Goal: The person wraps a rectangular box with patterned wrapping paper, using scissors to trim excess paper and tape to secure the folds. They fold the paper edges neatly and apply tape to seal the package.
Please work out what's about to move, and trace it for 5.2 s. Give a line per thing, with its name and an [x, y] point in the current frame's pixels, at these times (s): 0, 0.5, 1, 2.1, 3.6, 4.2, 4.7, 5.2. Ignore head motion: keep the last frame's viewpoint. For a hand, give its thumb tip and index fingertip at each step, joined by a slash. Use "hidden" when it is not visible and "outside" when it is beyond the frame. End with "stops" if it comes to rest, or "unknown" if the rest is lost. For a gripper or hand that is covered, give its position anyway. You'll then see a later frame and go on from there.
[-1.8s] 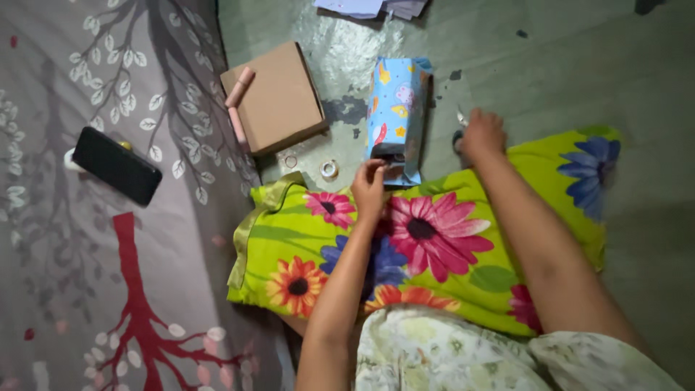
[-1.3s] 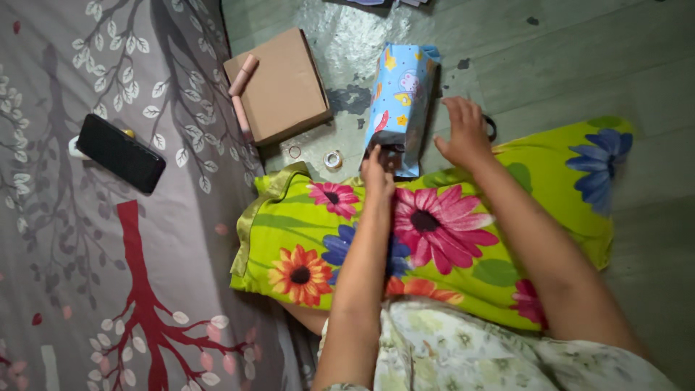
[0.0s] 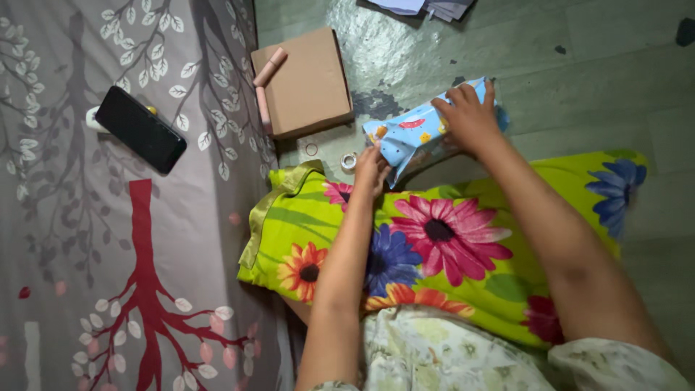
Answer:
box in blue patterned wrapping paper: [430, 128] [427, 131] [413, 130] [424, 137] [419, 137] [422, 139] [417, 143] [419, 144]
left hand: [379, 144]/[382, 147] [378, 140]/[380, 140] [352, 134]/[354, 138] [476, 152]/[490, 125] [478, 156]/[482, 124] [495, 153]/[492, 133] [499, 138]/[491, 140] [499, 141]/[490, 142]
right hand: [446, 144]/[435, 103] [439, 146]/[438, 100] [432, 147]/[441, 100] [496, 143]/[491, 126] [486, 135]/[486, 130] [486, 132]/[495, 138] [486, 141]/[488, 139] [483, 142]/[485, 140]

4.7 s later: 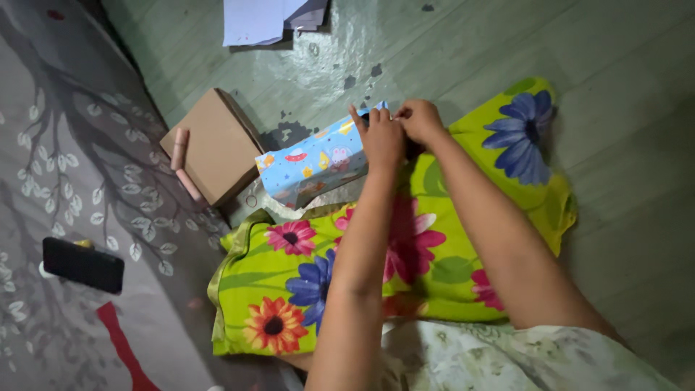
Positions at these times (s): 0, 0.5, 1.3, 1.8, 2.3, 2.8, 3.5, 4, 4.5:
right hand: [398, 119]/[400, 116] [394, 123]/[396, 120] [394, 123]/[394, 119] [393, 124]/[392, 120] [394, 127]/[396, 124] [396, 133]/[396, 129] [399, 136]/[399, 135] [404, 128]/[404, 128] [397, 112]/[394, 110]

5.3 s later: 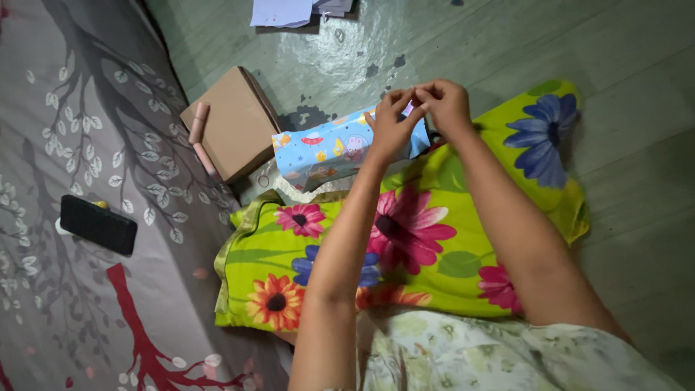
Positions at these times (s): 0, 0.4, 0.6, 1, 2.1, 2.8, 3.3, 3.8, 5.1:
box in blue patterned wrapping paper: [347, 148] [347, 147] [348, 144] [351, 134] [319, 95] [311, 100] [316, 93] [327, 96] [316, 98]
left hand: [424, 108]/[415, 92] [403, 113]/[402, 97] [354, 143]/[311, 154] [346, 136]/[320, 162] [340, 141]/[333, 111] [319, 145]/[297, 133] [313, 138]/[300, 130] [322, 151]/[309, 139] [343, 171]/[314, 149]
right hand: [418, 91]/[416, 91] [414, 97]/[414, 99] [408, 102]/[408, 105] [406, 101]/[410, 101] [416, 102]/[416, 96] [359, 30]/[364, 25] outside [364, 40]/[371, 41] [370, 152]/[375, 146]

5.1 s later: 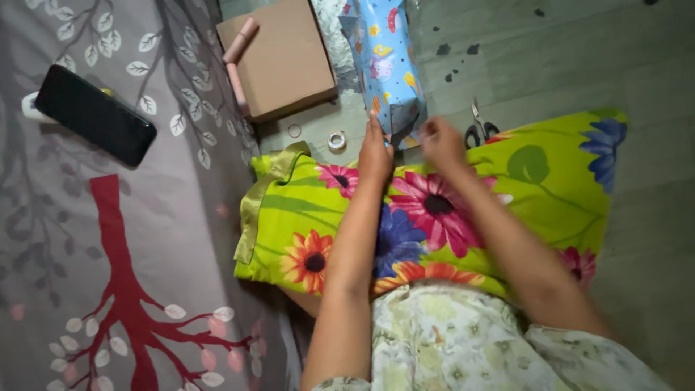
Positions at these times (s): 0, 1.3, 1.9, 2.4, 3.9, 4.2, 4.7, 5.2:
box in blue patterned wrapping paper: [389, 60] [386, 63] [384, 57] [380, 55] [374, 68] [375, 78] [388, 71] [397, 65]
black-handled scissors: [479, 124] [465, 122] [449, 125] [424, 130] [424, 130] hidden hidden hidden
left hand: [388, 143]/[370, 110] [377, 134]/[378, 127] [376, 128]/[380, 118] [385, 125]/[389, 119] [383, 121]/[380, 109] [386, 118]/[380, 110] [395, 115]/[385, 106] [414, 109]/[402, 102]
right hand: [423, 131]/[427, 128] [464, 132]/[474, 108] [435, 114]/[437, 99] [385, 122]/[383, 112] [389, 114]/[388, 108] [392, 119]/[393, 109] [403, 117]/[404, 103] [422, 110]/[426, 105]

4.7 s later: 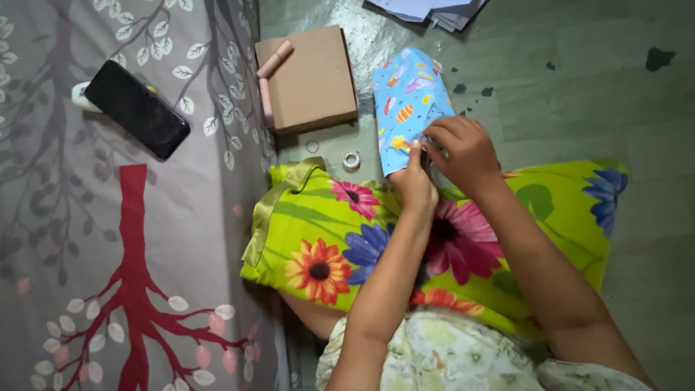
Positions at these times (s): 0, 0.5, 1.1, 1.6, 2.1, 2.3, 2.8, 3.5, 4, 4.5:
box in blue patterned wrapping paper: [413, 105] [423, 100] [430, 100] stops
left hand: [415, 145]/[406, 136] [434, 141]/[423, 134] [446, 141]/[436, 137] [447, 142]/[442, 139] [445, 143]/[440, 138] [445, 143]/[441, 138] [448, 143]/[445, 141] [443, 145]/[440, 143] stops
right hand: [427, 146]/[429, 133] [444, 142]/[448, 137] [455, 144]/[461, 141] [458, 141]/[464, 138] [458, 143]/[464, 134] [457, 145]/[461, 141] [460, 140]/[466, 136] [457, 147]/[460, 140] [459, 141]/[464, 138] [463, 140]/[465, 142]

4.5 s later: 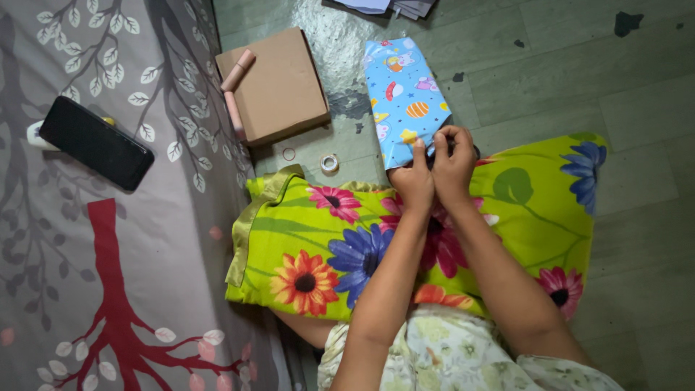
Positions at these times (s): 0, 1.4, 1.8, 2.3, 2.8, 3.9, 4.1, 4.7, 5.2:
box in blue patterned wrapping paper: [405, 99] [380, 106] [380, 108] [383, 110] [392, 111] [393, 112] [394, 113] [383, 112] [376, 107]
left hand: [419, 142]/[414, 138] [372, 142]/[370, 133] [375, 148]/[370, 137] [396, 156]/[388, 150] [412, 158]/[398, 151] [411, 156]/[396, 151] [410, 156]/[395, 152] [394, 159]/[381, 152] [377, 159]/[372, 152]
right hand: [438, 135]/[441, 136] [429, 131]/[422, 129] [420, 143]/[414, 138] [403, 158]/[408, 145] [418, 153]/[423, 150] [423, 148]/[427, 145] [423, 147]/[427, 143] [413, 150]/[417, 148] [411, 153]/[410, 152]

